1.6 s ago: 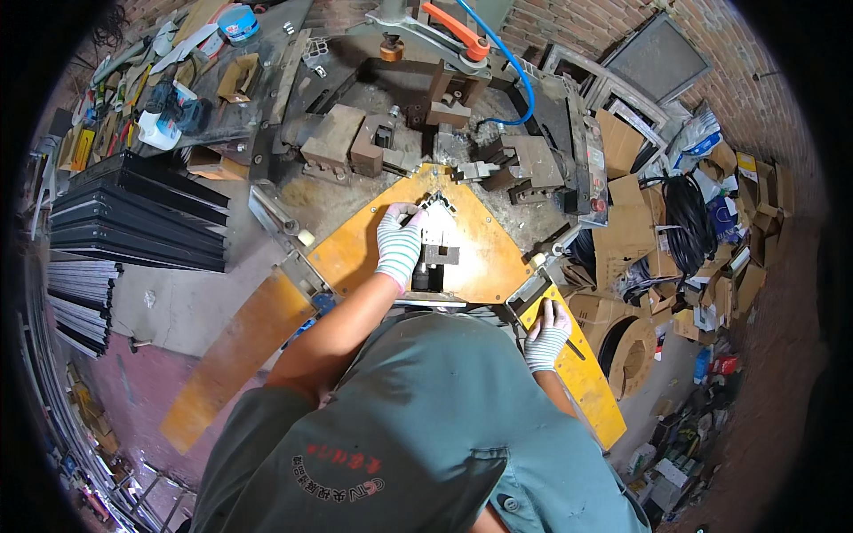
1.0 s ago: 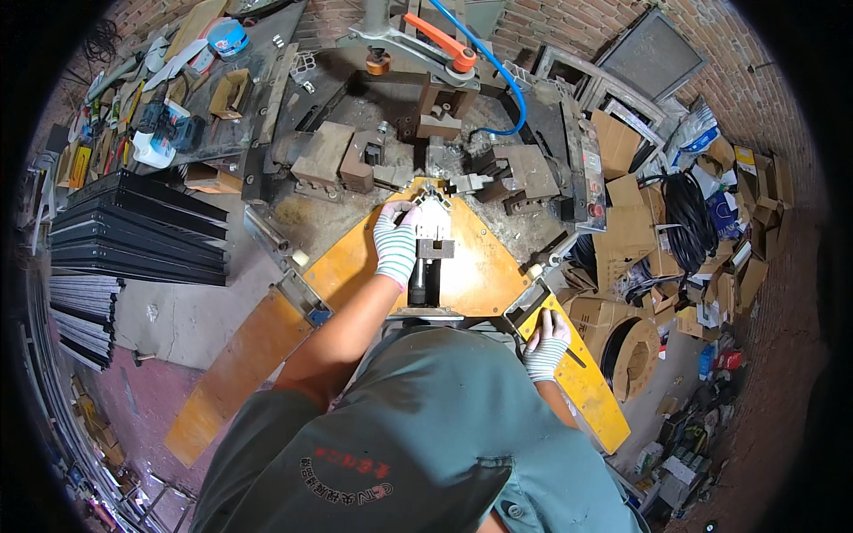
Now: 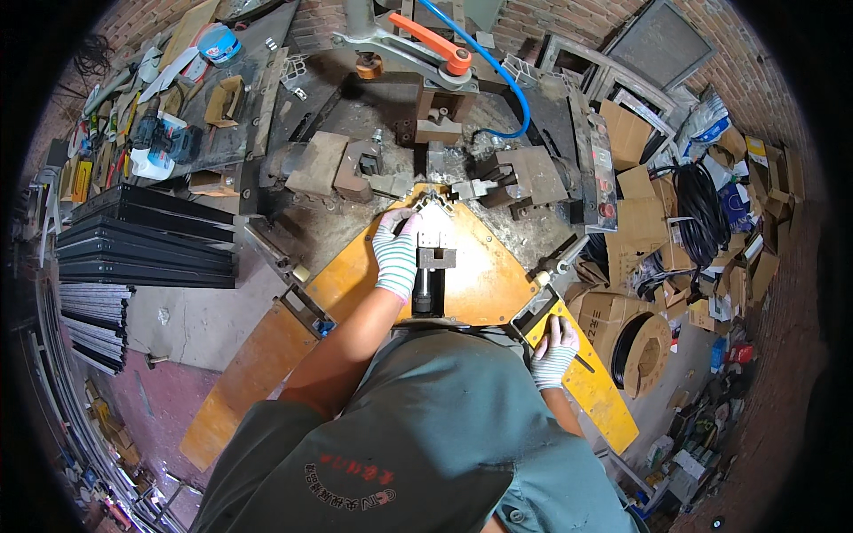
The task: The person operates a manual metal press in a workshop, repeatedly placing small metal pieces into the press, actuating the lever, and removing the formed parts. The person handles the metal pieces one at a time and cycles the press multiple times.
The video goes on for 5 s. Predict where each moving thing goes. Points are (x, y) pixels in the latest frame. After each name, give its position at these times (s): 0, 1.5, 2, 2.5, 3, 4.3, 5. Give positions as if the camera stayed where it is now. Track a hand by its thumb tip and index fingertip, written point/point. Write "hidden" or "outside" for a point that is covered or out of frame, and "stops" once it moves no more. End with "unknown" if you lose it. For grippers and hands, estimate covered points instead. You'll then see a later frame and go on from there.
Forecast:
long black hex key: (574, 353) (574, 348) (598, 312) (612, 230) (609, 236) (607, 245) (626, 239)
left hand: (416, 218)/(410, 211) (415, 219)/(410, 213) (411, 221)/(406, 212) (402, 242)/(403, 224) (407, 242)/(406, 226) (347, 258)/(339, 239) (349, 260)/(342, 240)
right hand: (545, 338)/(555, 317) (559, 345)/(565, 332) (596, 311)/(601, 305) (612, 213)/(618, 234) (609, 233)/(617, 243) (604, 191)/(598, 188) (608, 197)/(607, 202)

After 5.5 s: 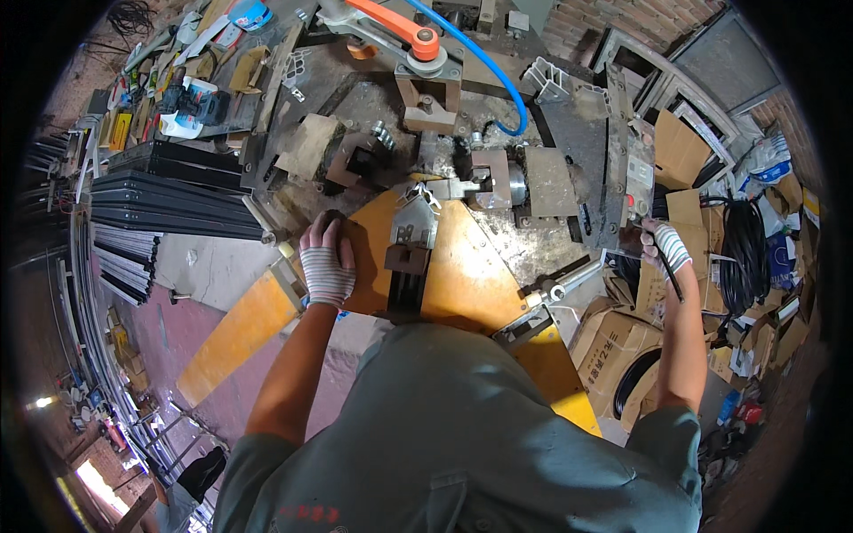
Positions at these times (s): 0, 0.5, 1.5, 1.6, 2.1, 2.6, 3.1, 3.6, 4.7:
long black hex key: (664, 261) (657, 265) (636, 277) (643, 277) (662, 257) (623, 275) (625, 276) (634, 260) (633, 267)
right hand: (646, 218)/(645, 226) (638, 217)/(638, 224) (642, 218)/(635, 216) (641, 215)/(633, 217) (638, 213)/(635, 224) (633, 224)/(636, 214) (634, 222)/(631, 212) (641, 221)/(634, 219) (647, 208)/(644, 219)

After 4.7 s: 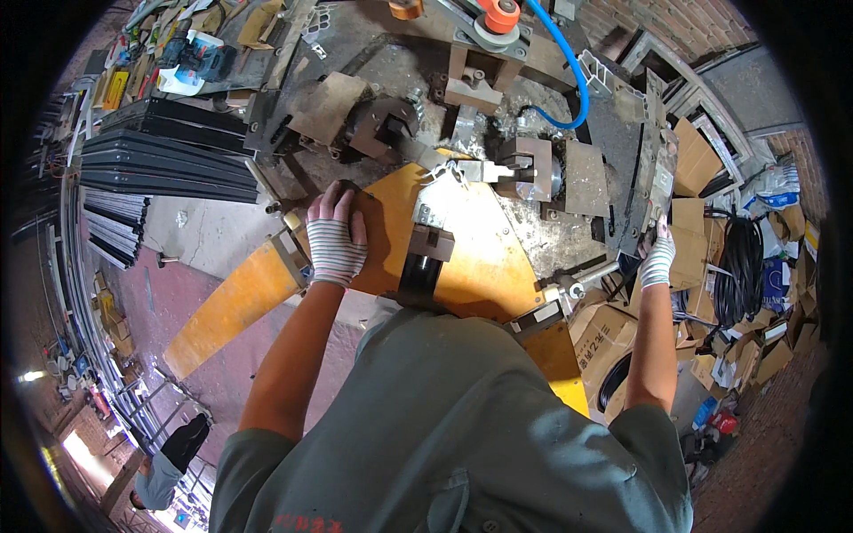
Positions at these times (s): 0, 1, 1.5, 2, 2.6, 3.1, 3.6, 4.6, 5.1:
long black hex key: (641, 269) (470, 363) (238, 241) (255, 151) (264, 144) (266, 139) (252, 154) (236, 134) (236, 135)
left hand: (356, 214)/(350, 191) (429, 314)/(436, 270) (236, 214)/(237, 189) (263, 97)/(269, 104) (270, 90)/(276, 106) (270, 97)/(277, 99) (249, 104)/(261, 108) (255, 99)/(256, 108) (258, 98)/(263, 108)
right hand: (662, 214)/(657, 225) (526, 345)/(530, 263) (451, 298)/(468, 261) (498, 270)/(504, 257) stops

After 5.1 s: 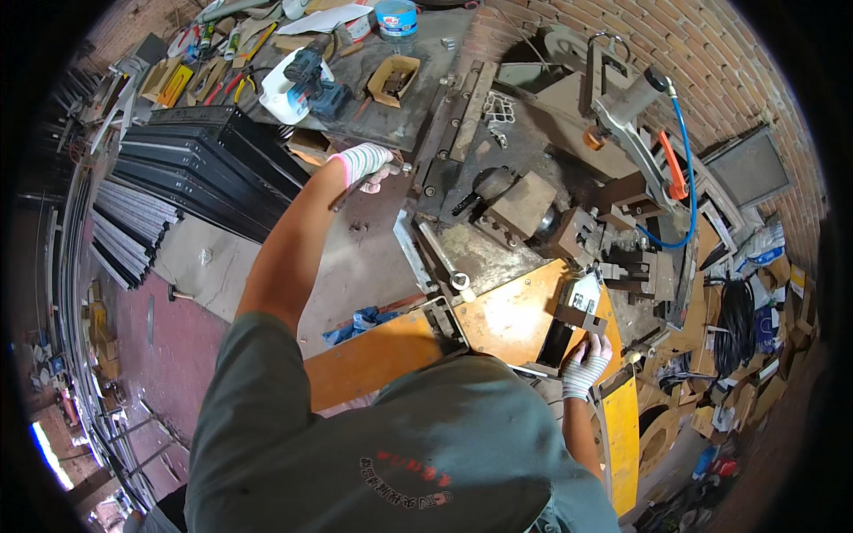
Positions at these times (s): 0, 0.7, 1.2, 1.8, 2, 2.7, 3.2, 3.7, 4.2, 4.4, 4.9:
long black hex key: (356, 187) (368, 223) (350, 224) (366, 205) (369, 207) (355, 205) (353, 196) (373, 171) (366, 150) (379, 140) (399, 103)
left hand: (389, 156)/(393, 169) (391, 163)/(396, 169) (372, 167)/(378, 163) (371, 180)/(372, 167) (374, 186)/(373, 171) (379, 170)/(382, 162) (395, 159)/(394, 164) (388, 147)/(390, 141) (386, 146)/(367, 153) (388, 136)/(363, 149) (390, 118)/(386, 132)

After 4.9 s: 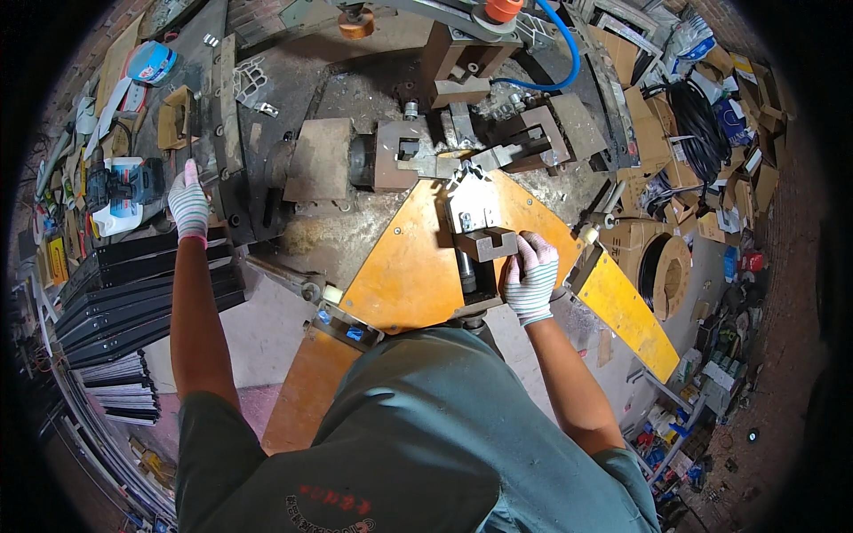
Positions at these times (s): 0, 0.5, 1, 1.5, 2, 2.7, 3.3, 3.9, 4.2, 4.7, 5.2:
long black hex key: (189, 140) (174, 139) (164, 140) (144, 209) (168, 286) (179, 273) (179, 262) (175, 254) (173, 256) (176, 260) (179, 262)
left hand: (189, 161)/(201, 171) (173, 153)/(190, 164) (158, 134)/(179, 151) (104, 242)/(149, 205) (155, 265)/(173, 281) (165, 260)/(180, 249) (187, 254)/(183, 235) (157, 236)/(180, 244) (149, 245)/(181, 227) (161, 243)/(182, 237) (188, 247)/(183, 238)

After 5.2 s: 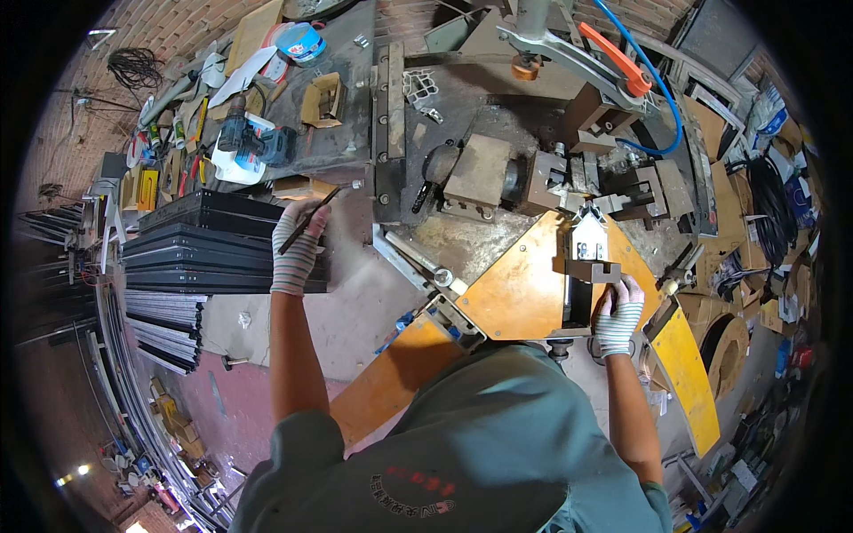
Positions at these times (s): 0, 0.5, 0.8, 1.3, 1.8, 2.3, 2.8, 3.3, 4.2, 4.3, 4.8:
long black hex key: (308, 221) (298, 217) (297, 225) (296, 223) (306, 242) (309, 249) (317, 254) (318, 250) (336, 229) stops
left hand: (323, 210)/(317, 201) (307, 206)/(310, 194) (309, 196)/(318, 197) (307, 210)/(308, 215) (313, 228)/(312, 223) (317, 229)/(315, 225) (318, 229)/(316, 221) (321, 225)/(320, 216) (335, 209)/(346, 217) (334, 208)/(348, 221) (329, 212)/(340, 237)

